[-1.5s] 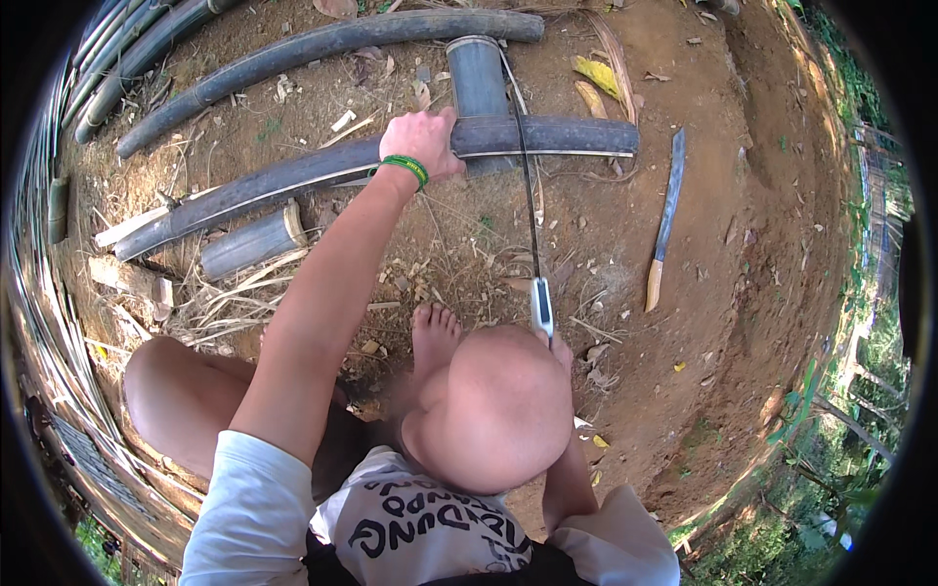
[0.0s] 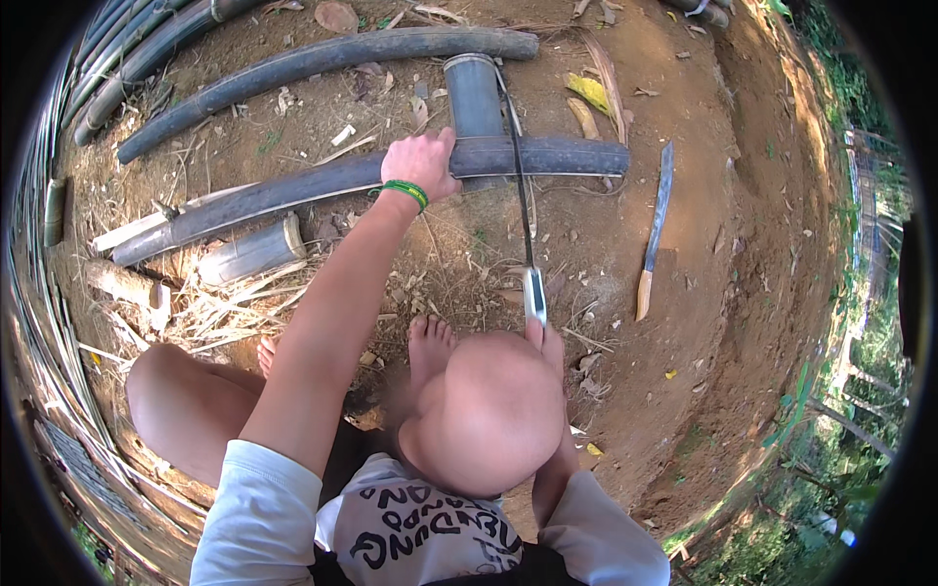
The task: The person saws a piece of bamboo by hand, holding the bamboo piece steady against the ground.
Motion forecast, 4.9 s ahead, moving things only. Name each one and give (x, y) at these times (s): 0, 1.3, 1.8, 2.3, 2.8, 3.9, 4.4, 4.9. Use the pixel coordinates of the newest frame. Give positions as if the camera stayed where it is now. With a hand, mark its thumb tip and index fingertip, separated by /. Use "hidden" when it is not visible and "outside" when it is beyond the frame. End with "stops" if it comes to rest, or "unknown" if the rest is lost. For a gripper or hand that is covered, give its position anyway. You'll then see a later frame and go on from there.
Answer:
hand saw with white handle: (529, 252) (518, 237) (552, 292) (572, 300) (560, 288) (524, 262) (514, 255) (514, 253)
long dark split bamboo piece: (356, 171) (355, 173) (348, 172) (366, 166) (379, 168) (353, 165) (361, 178) (364, 180)
short dark bamboo offcut with splinter: hidden (597, 263) (597, 263) (597, 263) (592, 262) (572, 302) stops
left hand: (454, 181)/(439, 145) (448, 180)/(434, 145) (454, 184)/(436, 144) (450, 191)/(449, 110) (545, 267)/(536, 259) (439, 182)/(435, 122) (458, 203)/(454, 139) (480, 192)/(472, 143)
right hand: (529, 321)/(520, 328) (515, 293)/(513, 301) (529, 347)/(517, 358) (559, 347)/(524, 352) (547, 348)/(518, 355) (518, 323)/(504, 336) stops

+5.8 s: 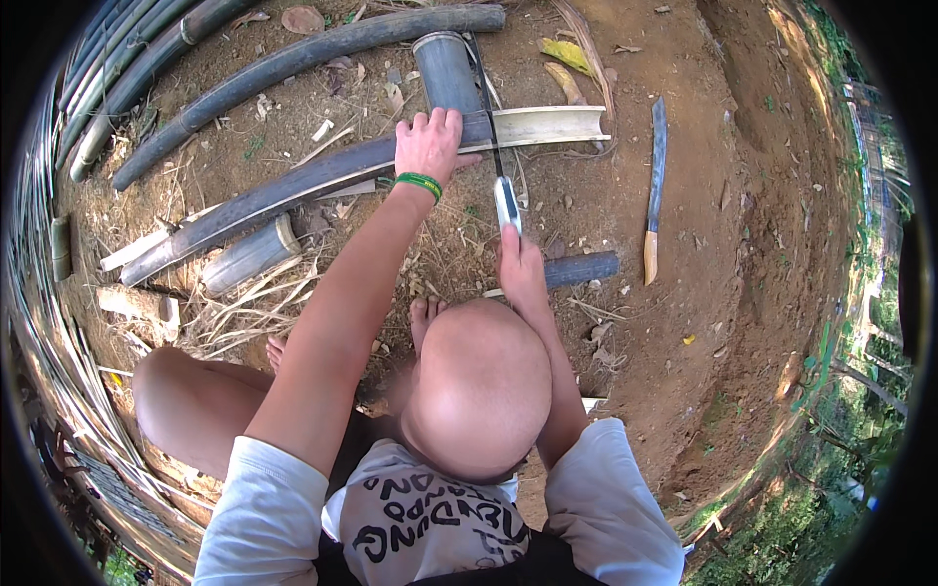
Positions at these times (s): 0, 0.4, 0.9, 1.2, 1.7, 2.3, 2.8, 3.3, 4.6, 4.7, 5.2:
hand saw with white handle: (501, 179) (508, 151) (507, 167) (520, 260) (522, 269) (514, 249) (514, 254) (503, 190) (515, 237) (522, 264) (523, 249)
long dark whole bamboo pole: (293, 57) (293, 57) (293, 57) (293, 57) (293, 57) (293, 57) (293, 57) (293, 51) (214, 60) stops
left hand: (476, 163)/(449, 126) (484, 169)/(462, 132) (483, 159)/(458, 124) (478, 161)/(452, 127) (475, 157)/(448, 122) (470, 157)/(443, 120) (471, 159)/(444, 124) (398, 66)/(384, 29) (459, 158)/(428, 123) stops
right hand: (505, 229)/(499, 252) (509, 205)/(509, 233) (505, 211)/(504, 233) (520, 318)/(515, 327) (523, 321)/(518, 327) (517, 309)/(517, 320) (517, 314)/(512, 322) (503, 237)/(500, 254) (522, 305)/(517, 318) (526, 318)/(522, 326) (528, 307)/(522, 320)

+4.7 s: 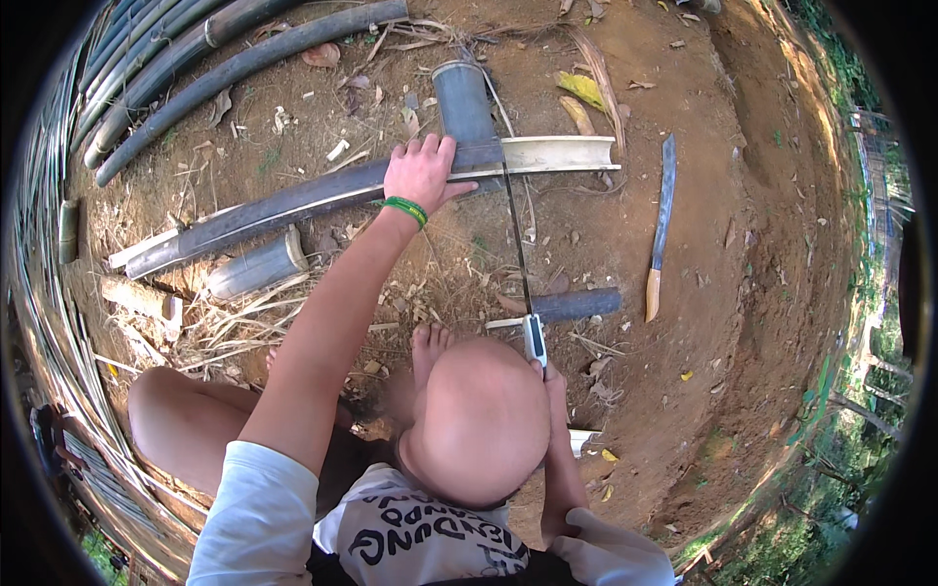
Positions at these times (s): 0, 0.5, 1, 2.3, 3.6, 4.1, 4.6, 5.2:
hand saw with white handle: (528, 296) (530, 281) (531, 282) (515, 169) (530, 281) (523, 264) (510, 170) (515, 201)
right hand: (528, 349)/(523, 356) (531, 339)/(524, 351) (534, 345)/(527, 351) (520, 200)/(518, 233) (531, 340)/(525, 352) (524, 324)/(517, 340) (509, 204)/(507, 233) (517, 244)/(513, 267)

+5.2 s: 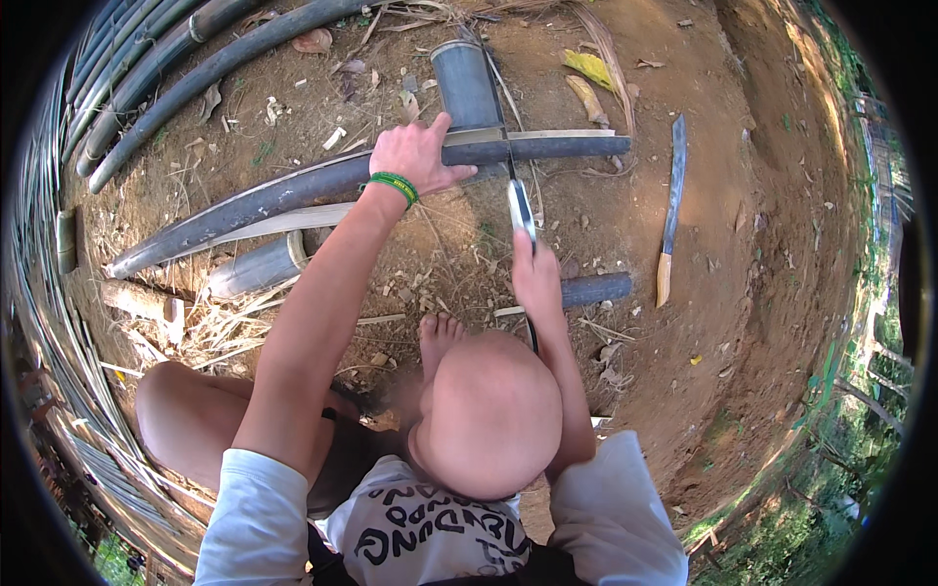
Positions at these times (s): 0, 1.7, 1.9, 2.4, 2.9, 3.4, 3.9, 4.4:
hand saw with white handle: (514, 183) (518, 208) (516, 206) (517, 203) (506, 148) (526, 236) (524, 232) (531, 256)
long dark split bamboo piece: (356, 176) (342, 155) (342, 157) (342, 155) (346, 154) (338, 154) (345, 165) (346, 163)
left hand: (472, 171)/(439, 130) (466, 147)/(433, 106) (468, 152)/(439, 110) (471, 152)/(437, 110) (461, 165)/(417, 117) (452, 154)/(413, 109) (461, 175)/(427, 123) (457, 165)/(422, 119)
right hand: (518, 228)/(515, 251) (521, 269)/(517, 285) (518, 257)/(514, 269) (517, 254)/(516, 268) (510, 193)/(512, 221) (531, 294)/(520, 312) (526, 289)/(519, 304) (533, 312)/(526, 321)

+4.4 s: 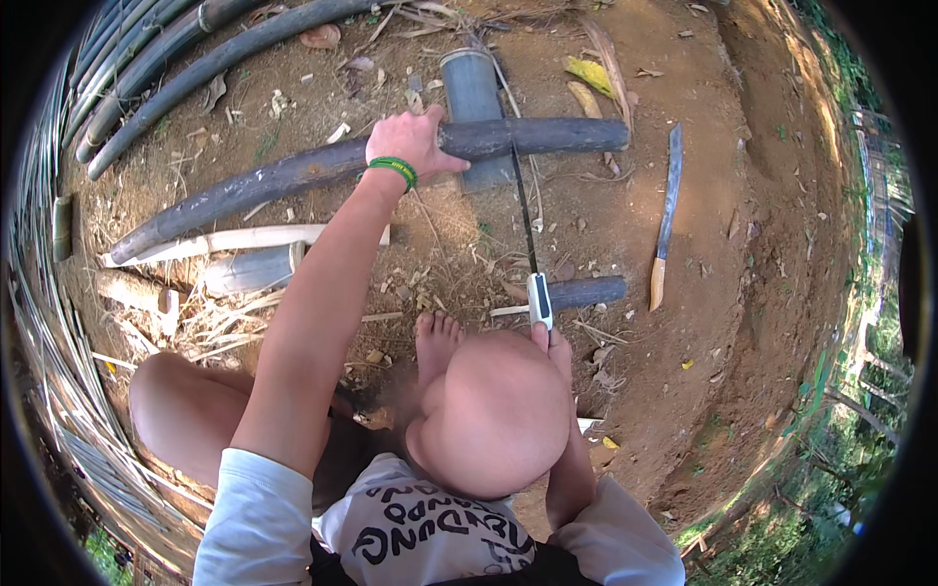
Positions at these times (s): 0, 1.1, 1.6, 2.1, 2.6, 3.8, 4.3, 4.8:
hand saw with white handle: (532, 259) (523, 230) (526, 246) (531, 269) (535, 272) (522, 244) (520, 178) (524, 191)
left hand: (464, 166)/(432, 120) (464, 166)/(434, 116) (458, 162)/(426, 118) (460, 160)/(430, 113) (465, 158)/(432, 110) (454, 159)/(424, 111) (440, 169)/(410, 117) (434, 169)/(420, 128)
right hand: (532, 314)/(524, 323) (526, 287)/(518, 302) (527, 308)/(523, 316) (534, 333)/(527, 343) (533, 329)/(524, 337) (523, 304)/(519, 314) (519, 217)/(518, 246) (523, 238)/(518, 260)

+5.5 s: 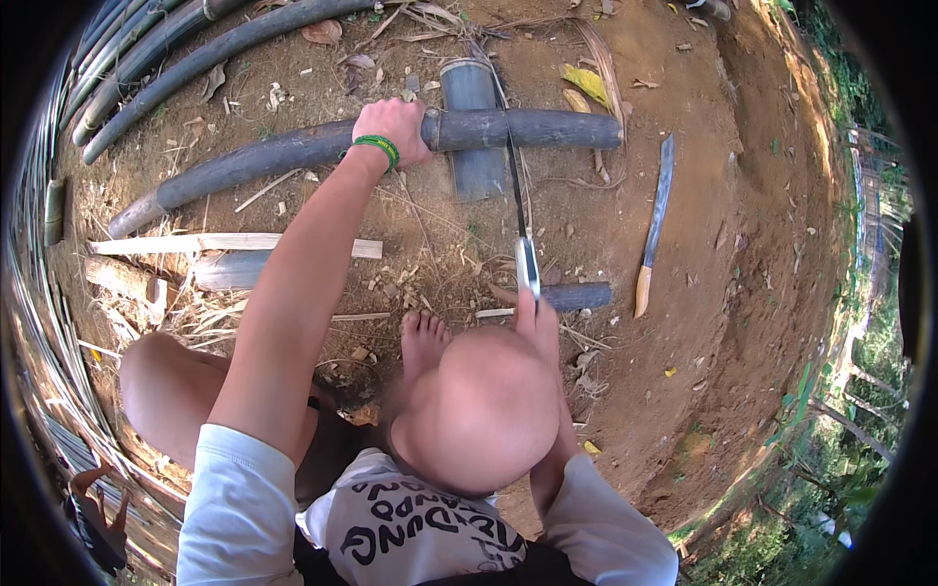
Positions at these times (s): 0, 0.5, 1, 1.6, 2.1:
hand saw with white handle: (522, 230) (515, 201) (513, 181) (552, 213) (614, 322)
long dark split bamboo piece: (352, 141) (344, 141) (346, 141) (305, 153) (315, 156)
dry brown leaf sheath: (605, 75) (605, 75) (605, 75) (605, 75) (646, 145)
left hand: (425, 150)/(410, 118) (421, 151)/(408, 118) (422, 156)/(409, 119) (422, 165)/(411, 129) (422, 169)/(411, 125)
right hand: (523, 289)/(518, 304) (514, 254)/(509, 276) (511, 224)/(509, 248) (535, 256)/(522, 273) (582, 358)/(585, 367)

